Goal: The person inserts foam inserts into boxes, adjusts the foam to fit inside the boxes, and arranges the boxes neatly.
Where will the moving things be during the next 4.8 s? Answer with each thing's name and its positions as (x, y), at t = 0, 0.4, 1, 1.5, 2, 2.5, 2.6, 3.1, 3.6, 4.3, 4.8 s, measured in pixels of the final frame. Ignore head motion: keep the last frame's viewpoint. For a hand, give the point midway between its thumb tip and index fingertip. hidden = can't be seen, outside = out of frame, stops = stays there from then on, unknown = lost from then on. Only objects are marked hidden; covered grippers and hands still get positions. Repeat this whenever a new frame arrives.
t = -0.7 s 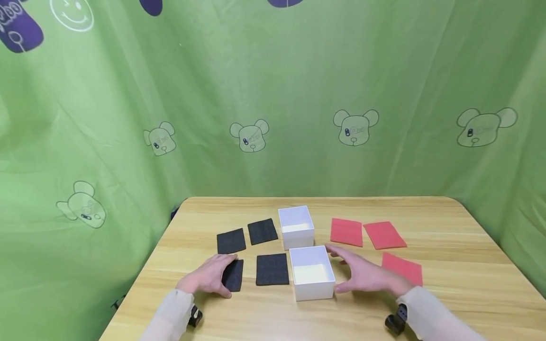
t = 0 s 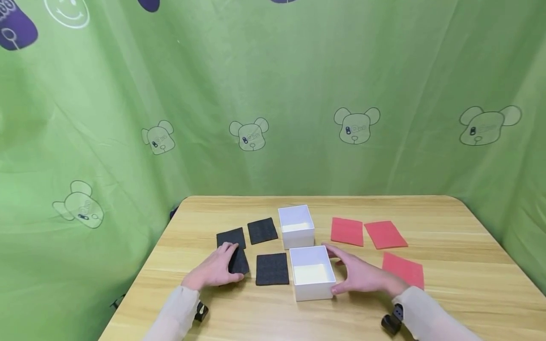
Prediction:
black square foam pad: (235, 262) (243, 249) (270, 246) (295, 254) (310, 262) (314, 264) stops
left hand: (255, 257) (263, 245) (290, 243) (315, 251) (329, 259) (332, 262) (332, 262) (333, 261) stops

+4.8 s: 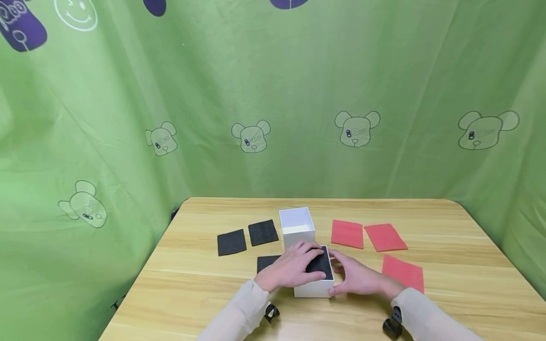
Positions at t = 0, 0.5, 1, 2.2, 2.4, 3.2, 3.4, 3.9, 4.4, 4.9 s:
black square foam pad: (265, 261) (265, 261) (265, 261) (265, 261) (265, 261) (265, 261) (276, 274) stops
left hand: (337, 261) (326, 259) (321, 258) (298, 256) (291, 262) (286, 271) (286, 270) stops

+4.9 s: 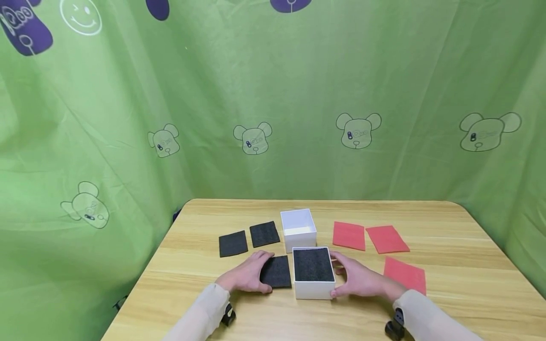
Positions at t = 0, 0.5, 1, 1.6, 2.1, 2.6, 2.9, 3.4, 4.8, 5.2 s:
black square foam pad: (275, 272) (273, 265) (270, 261) (275, 256) (294, 258) (310, 260) (314, 261) (314, 264) stops
left hand: (287, 268) (284, 263) (280, 259) (285, 253) (304, 254) (319, 255) (322, 257) (324, 259) (332, 259) (334, 260)

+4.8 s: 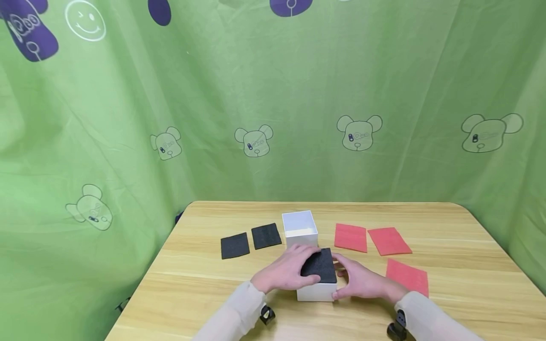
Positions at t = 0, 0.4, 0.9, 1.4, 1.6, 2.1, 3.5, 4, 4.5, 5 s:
left hand: (333, 261) (336, 261) (341, 261) (341, 265) (341, 266) (339, 266) (311, 258) (271, 242) (255, 241) (253, 241)

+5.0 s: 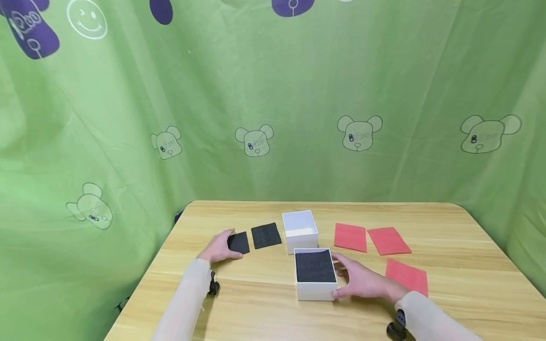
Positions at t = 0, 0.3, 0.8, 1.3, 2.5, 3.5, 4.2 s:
black square foam pad: (236, 243) (236, 244) (237, 248) (239, 244) (273, 244) (311, 264) (318, 266)
left hand: (253, 240) (253, 242) (253, 245) (253, 241) (288, 243) (324, 262) (331, 264)

